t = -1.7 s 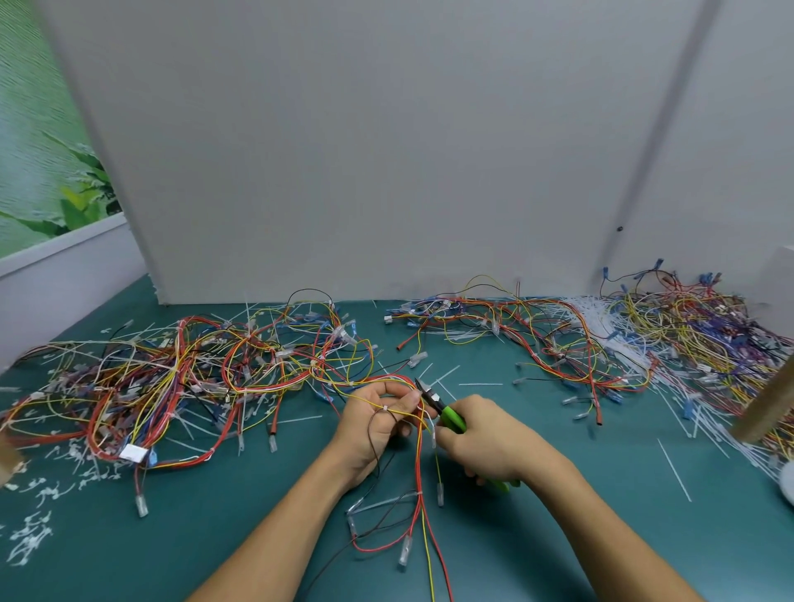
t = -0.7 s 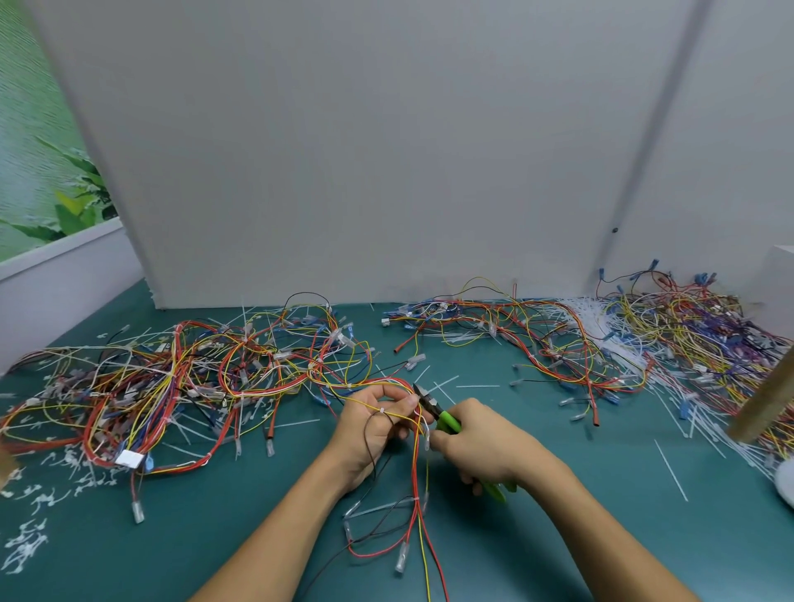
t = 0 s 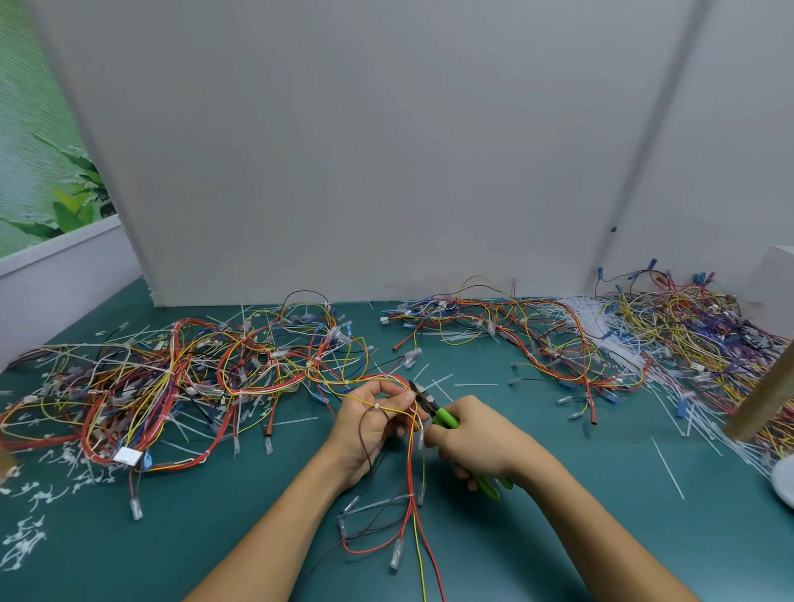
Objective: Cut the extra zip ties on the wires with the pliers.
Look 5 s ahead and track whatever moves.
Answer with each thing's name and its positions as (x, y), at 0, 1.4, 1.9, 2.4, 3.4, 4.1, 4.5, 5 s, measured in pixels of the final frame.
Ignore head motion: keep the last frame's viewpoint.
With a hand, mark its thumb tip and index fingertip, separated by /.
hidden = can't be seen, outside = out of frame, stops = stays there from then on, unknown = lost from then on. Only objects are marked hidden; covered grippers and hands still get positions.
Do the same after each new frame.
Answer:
right hand: (429, 432)/(443, 446) (425, 431)/(442, 445) (428, 426)/(443, 444) (425, 426)/(435, 441) (431, 418)/(440, 436) (434, 423)/(443, 437) (435, 423)/(442, 443) (422, 415)/(443, 434)

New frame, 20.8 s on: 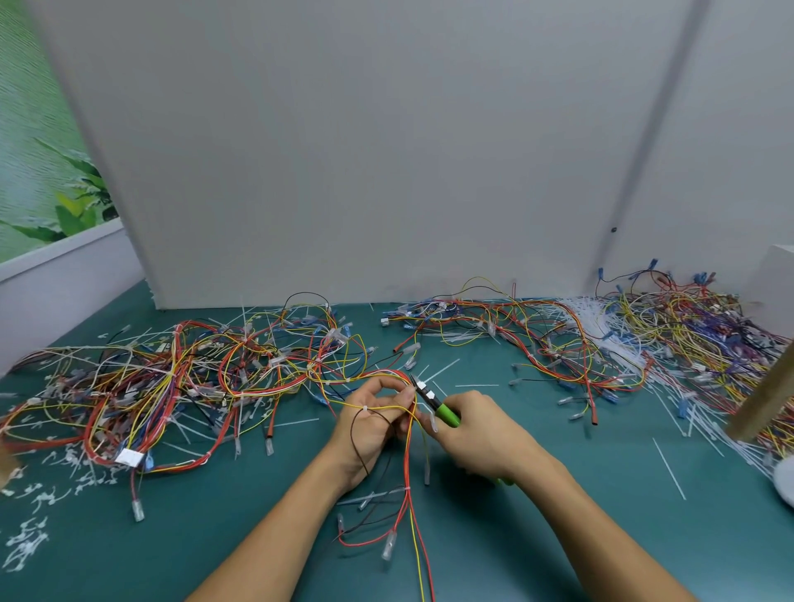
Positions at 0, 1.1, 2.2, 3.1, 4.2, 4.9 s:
right hand: (420, 412)/(457, 434) (421, 410)/(455, 434) (427, 413)/(452, 435) (426, 414)/(452, 438) (424, 412)/(450, 437) (421, 421)/(420, 441)

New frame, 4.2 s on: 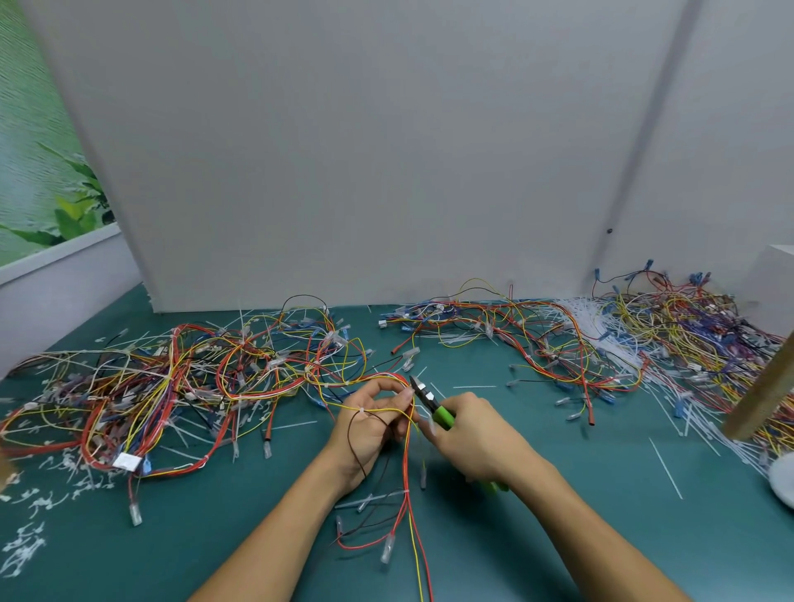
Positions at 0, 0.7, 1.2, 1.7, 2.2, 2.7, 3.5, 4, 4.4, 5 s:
green-handled cutting pliers: (448, 421) (448, 422) (441, 430) (447, 416) (448, 412) (449, 409) (449, 407) (451, 404) (453, 399) (452, 397)
red, yellow and black wire harness: (407, 420) (404, 418) (398, 422) (392, 418) (402, 398) stops
left hand: (413, 396)/(406, 394) (403, 388)/(399, 387) (396, 384)/(394, 383) (381, 374)/(381, 374) (383, 378)/(380, 370) (397, 381)/(413, 394) (416, 399)/(421, 396) (415, 401)/(420, 408) (418, 408)/(422, 414) (425, 415)/(425, 403)
right hand: (421, 414)/(448, 438) (418, 423)/(418, 442) (398, 453)/(401, 449) (406, 424)/(411, 420) (409, 414)/(413, 419) (418, 395)/(413, 414) (421, 402)/(426, 418) (418, 405)/(425, 417) (426, 406)/(422, 399) (425, 411)/(421, 393)

